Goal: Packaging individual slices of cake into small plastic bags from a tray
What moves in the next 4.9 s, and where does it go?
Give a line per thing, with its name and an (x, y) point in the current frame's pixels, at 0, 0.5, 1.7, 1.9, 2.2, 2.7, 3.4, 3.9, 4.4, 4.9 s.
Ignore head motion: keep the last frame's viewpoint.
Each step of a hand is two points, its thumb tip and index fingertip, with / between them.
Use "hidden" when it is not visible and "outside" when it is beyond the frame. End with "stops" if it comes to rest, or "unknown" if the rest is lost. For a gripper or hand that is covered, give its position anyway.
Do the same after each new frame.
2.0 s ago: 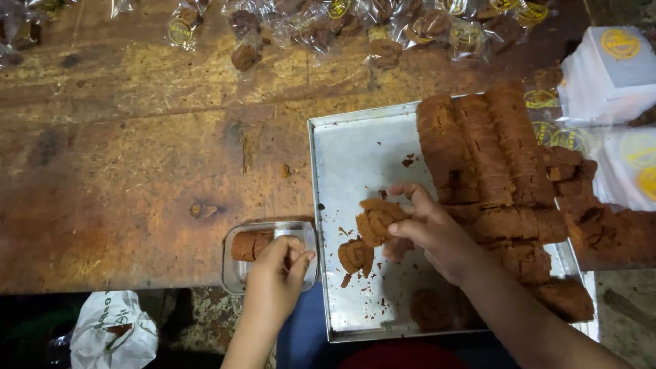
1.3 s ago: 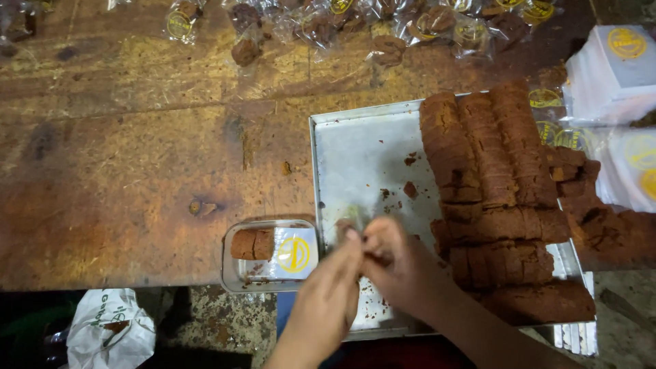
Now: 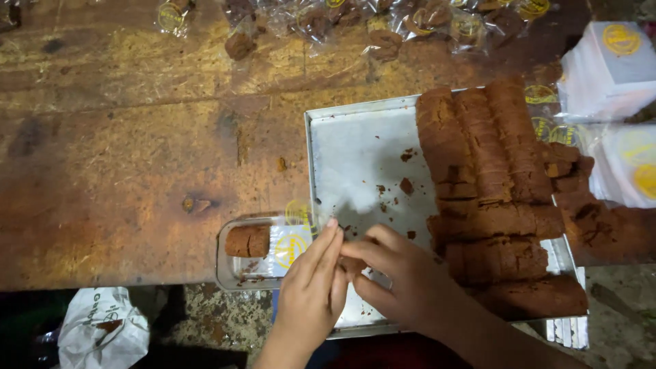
chocolate cake slice: (350, 262) (380, 284) hidden hidden hidden hidden hidden hidden hidden hidden
chocolate cake slice: hidden hidden (420, 306) (385, 263) (382, 263) (398, 75) (359, 57) stops
sliced chocolate cake roll: (531, 297) (531, 297) (531, 297) (531, 297) (531, 297) (531, 297) (391, 294) (386, 297) stops
chocolate cake slice: hidden hidden hidden hidden hidden hidden hidden (452, 273) (482, 223) (397, 271)
clear bag with yellow logo: (304, 218) (358, 293) hidden hidden hidden hidden hidden hidden hidden hidden
clear bag with yellow logo: hidden hidden (290, 243) (306, 245) (351, 233) (394, 78) (371, 61) stops
clear bag with yellow logo: hidden hidden hidden hidden hidden (294, 250) (294, 250) (291, 242) (314, 241) (364, 234)
left hand: (337, 267)/(341, 234) (362, 298)/(382, 266) (301, 265)/(306, 256) (323, 271)/(334, 248) (354, 274)/(369, 240) (371, 313)/(379, 278) (335, 290)/(342, 283) (303, 260)/(307, 258) (337, 265)/(340, 249) (375, 281)/(393, 239)
right hand: (353, 277)/(337, 257) (376, 284)/(354, 276) (420, 314)/(419, 307) (392, 284)/(397, 258) (381, 284)/(369, 245) (530, 246)/(567, 191) (446, 324)/(450, 284) (458, 301)/(436, 267) (473, 248)/(495, 200) (392, 293)/(383, 268)

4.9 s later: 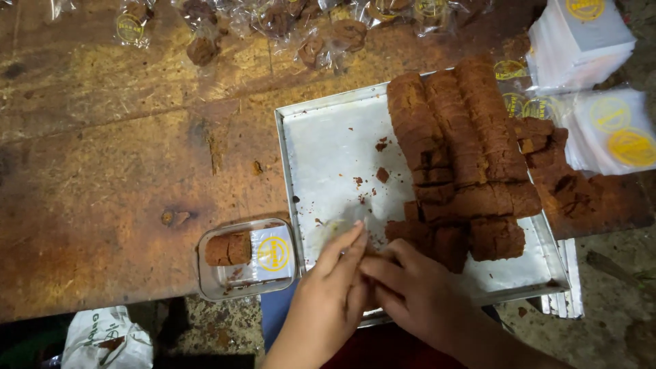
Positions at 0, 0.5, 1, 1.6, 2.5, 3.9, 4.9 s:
chocolate cake slice: (374, 264) (362, 258) (385, 261) (418, 202) hidden hidden hidden
chocolate cake slice: (407, 235) (407, 235) hidden hidden (399, 247) hidden hidden
chocolate cake slice: hidden hidden hidden hidden hidden (442, 250) (361, 266)
clear bag with yellow logo: (336, 232) (330, 231) (348, 213) (413, 191) hidden hidden hidden
clear bag with yellow logo: hidden hidden hidden hidden (273, 254) (270, 244) (314, 237)
left hand: (354, 277)/(367, 233) (349, 278)/(359, 226) (367, 284)/(382, 236) (334, 269)/(334, 244) (330, 278)/(347, 240) (289, 259)/(282, 265) (337, 267)/(346, 228)
right hand: (373, 286)/(359, 263) (387, 283)/(376, 257) (399, 264)/(394, 242) (447, 231)/(436, 181) (402, 255)/(391, 209) (444, 250)/(459, 230) (363, 282)/(345, 252)

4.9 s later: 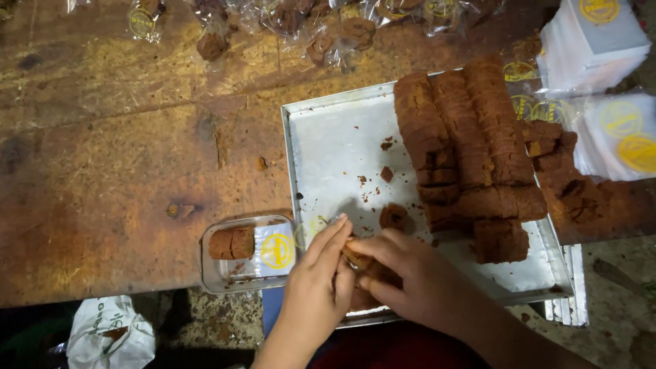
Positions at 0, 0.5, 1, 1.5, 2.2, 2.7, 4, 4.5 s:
chocolate cake slice: (364, 261) (378, 251) (373, 245) (386, 285) (368, 186) hidden hidden hidden
chocolate cake slice: (394, 217) (394, 217) (394, 217) (394, 217) (384, 233) (379, 242) hidden hidden
chocolate cake slice: hidden hidden hidden hidden hidden hidden (497, 217) (396, 256)
clear bag with yellow logo: (318, 231) (341, 226) (362, 239) (383, 290) (371, 189) hidden hidden hidden
clear bag with yellow logo: (276, 251) (276, 251) (276, 251) (276, 251) (274, 226) (273, 237) hidden hidden
clear bag with yellow logo: hidden hidden hidden hidden hidden hidden (278, 246) (357, 265)
left hand: (340, 262)/(350, 223) (361, 268)/(371, 232) (356, 272)/(359, 234) (365, 271)/(371, 248) (311, 248)/(304, 245) (289, 259)/(296, 250) (287, 248)/(281, 245) (351, 273)/(370, 245)
right hand: (366, 277)/(349, 247) (368, 252)/(379, 242) (373, 230)/(381, 240) (383, 264)/(383, 249) (404, 230)/(394, 219) (367, 252)/(375, 233) (521, 218)/(526, 208) (402, 274)/(397, 221)

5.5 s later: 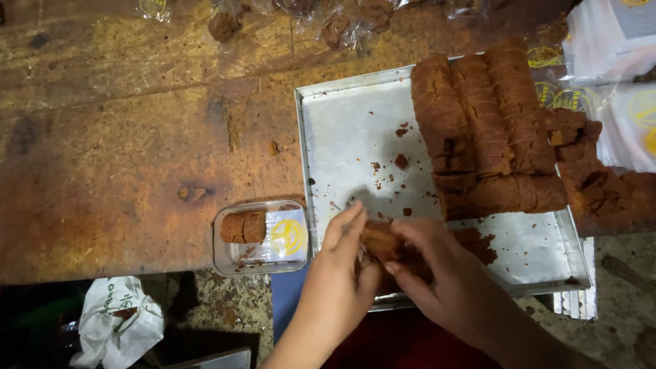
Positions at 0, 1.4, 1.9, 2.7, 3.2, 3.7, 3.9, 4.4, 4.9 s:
chocolate cake slice: hidden (502, 228) (432, 242) (395, 247) (390, 246) (459, 250) hidden hidden hidden
chocolate cake slice: hidden (456, 252) (456, 252) (456, 252) (456, 252) (456, 252) (456, 252) (447, 216) (374, 235)
clear bag with yellow logo: (286, 236) (285, 220) (338, 211) (372, 207) (373, 204) (458, 243) hidden hidden hidden
clear bag with yellow logo: hidden hidden (285, 233) (285, 233) (285, 233) (285, 233) (283, 225) (317, 222) (340, 204)
left hand: (364, 267)/(368, 214) (304, 243)/(303, 245) (341, 253)/(362, 222) (374, 261)/(386, 210) (374, 250)/(386, 210) (358, 248)/(367, 234) (303, 238)/(294, 238) (333, 249)/(343, 229) (355, 250)/(359, 202)
right hand: (392, 269)/(393, 230) (477, 252)/(505, 217) (428, 285)/(418, 212) (401, 268)/(381, 225) (403, 260)/(381, 241) (476, 242)/(451, 215) (483, 239)/(474, 213) (443, 247)/(457, 197) (378, 282)/(386, 220)

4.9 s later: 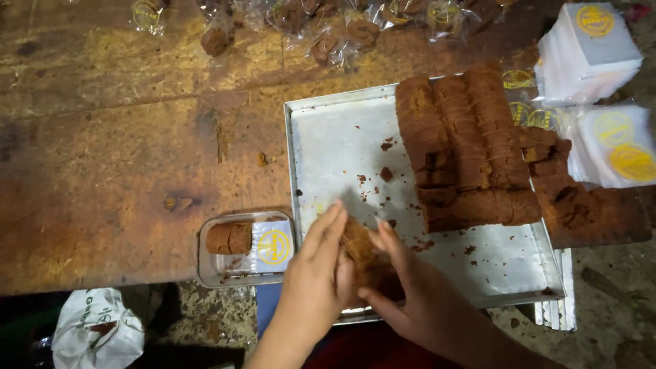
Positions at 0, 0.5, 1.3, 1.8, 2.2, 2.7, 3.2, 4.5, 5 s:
chocolate cake slice: hidden hidden (448, 253) (367, 255) (406, 48) hidden hidden hidden hidden
chocolate cake slice: hidden hidden hidden hidden hidden (430, 271) (385, 270) hidden hidden
chocolate cake slice: hidden hidden hidden hidden hidden (387, 290) hidden (350, 266) (373, 181)
clear bag with yellow logo: (328, 215) (369, 238) hidden hidden hidden hidden hidden hidden hidden
clear bag with yellow logo: (273, 247) (273, 247) (279, 233) (339, 230) (404, 52) hidden hidden hidden hidden
clear bag with yellow logo: hidden hidden hidden (271, 247) (271, 231) (271, 243) (353, 227) hidden hidden
clear bag with yellow logo: hidden hidden hidden hidden hidden hidden (275, 248) (349, 242) (374, 177)
clear bag with yellow logo: hidden hidden hidden hidden hidden hidden hidden (276, 247) (271, 235)
left hand: (342, 260)/(346, 213) (394, 303)/(412, 280) (288, 250)/(290, 240) (357, 266)/(371, 231) (305, 254)/(302, 246) (278, 265)/(283, 257) (364, 280)/(379, 243) (334, 278)/(348, 235) (296, 257)/(294, 250)
right hand: (364, 292)/(372, 231) (389, 249)/(386, 211) (450, 255)/(458, 235) (370, 274)/(360, 238) (454, 233)/(469, 170) (427, 288)/(429, 270) (384, 286)/(372, 260) (365, 281)/(350, 259) (429, 239)/(417, 194)

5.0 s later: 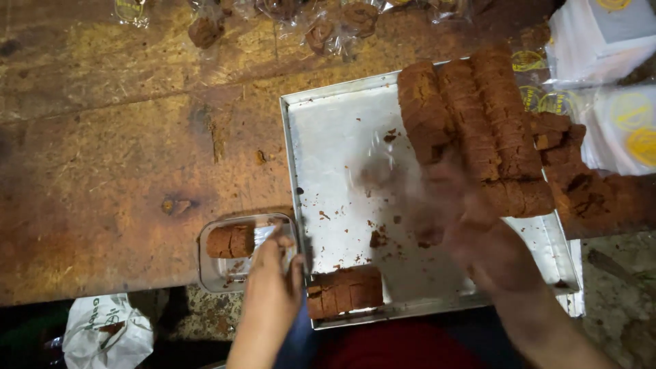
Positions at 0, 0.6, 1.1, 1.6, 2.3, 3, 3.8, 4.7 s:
chocolate cake slice: hidden (410, 232) (380, 262) (389, 247) (400, 250) (367, 267) hidden hidden
clear bag with yellow logo: (272, 238) (282, 239) (322, 229) (276, 229) (292, 230) (355, 234) (383, 268) hidden
clear bag with yellow logo: hidden hidden (277, 256) (277, 256) (277, 256) (277, 256) (277, 256) (272, 238)
left hand: (299, 258)/(296, 250) (298, 262)/(301, 245) (338, 269)/(351, 224) (287, 255)/(293, 214) (295, 265)/(305, 226) (344, 277)/(352, 227) (369, 307)/(388, 277) (288, 257)/(289, 248)
right hand: (437, 236)/(423, 188) (408, 254)/(416, 229) (374, 277)/(366, 263) (378, 282)/(379, 219) (399, 272)/(399, 238) (364, 294)/(355, 267) (392, 261)/(376, 248) (397, 272)/(401, 253)

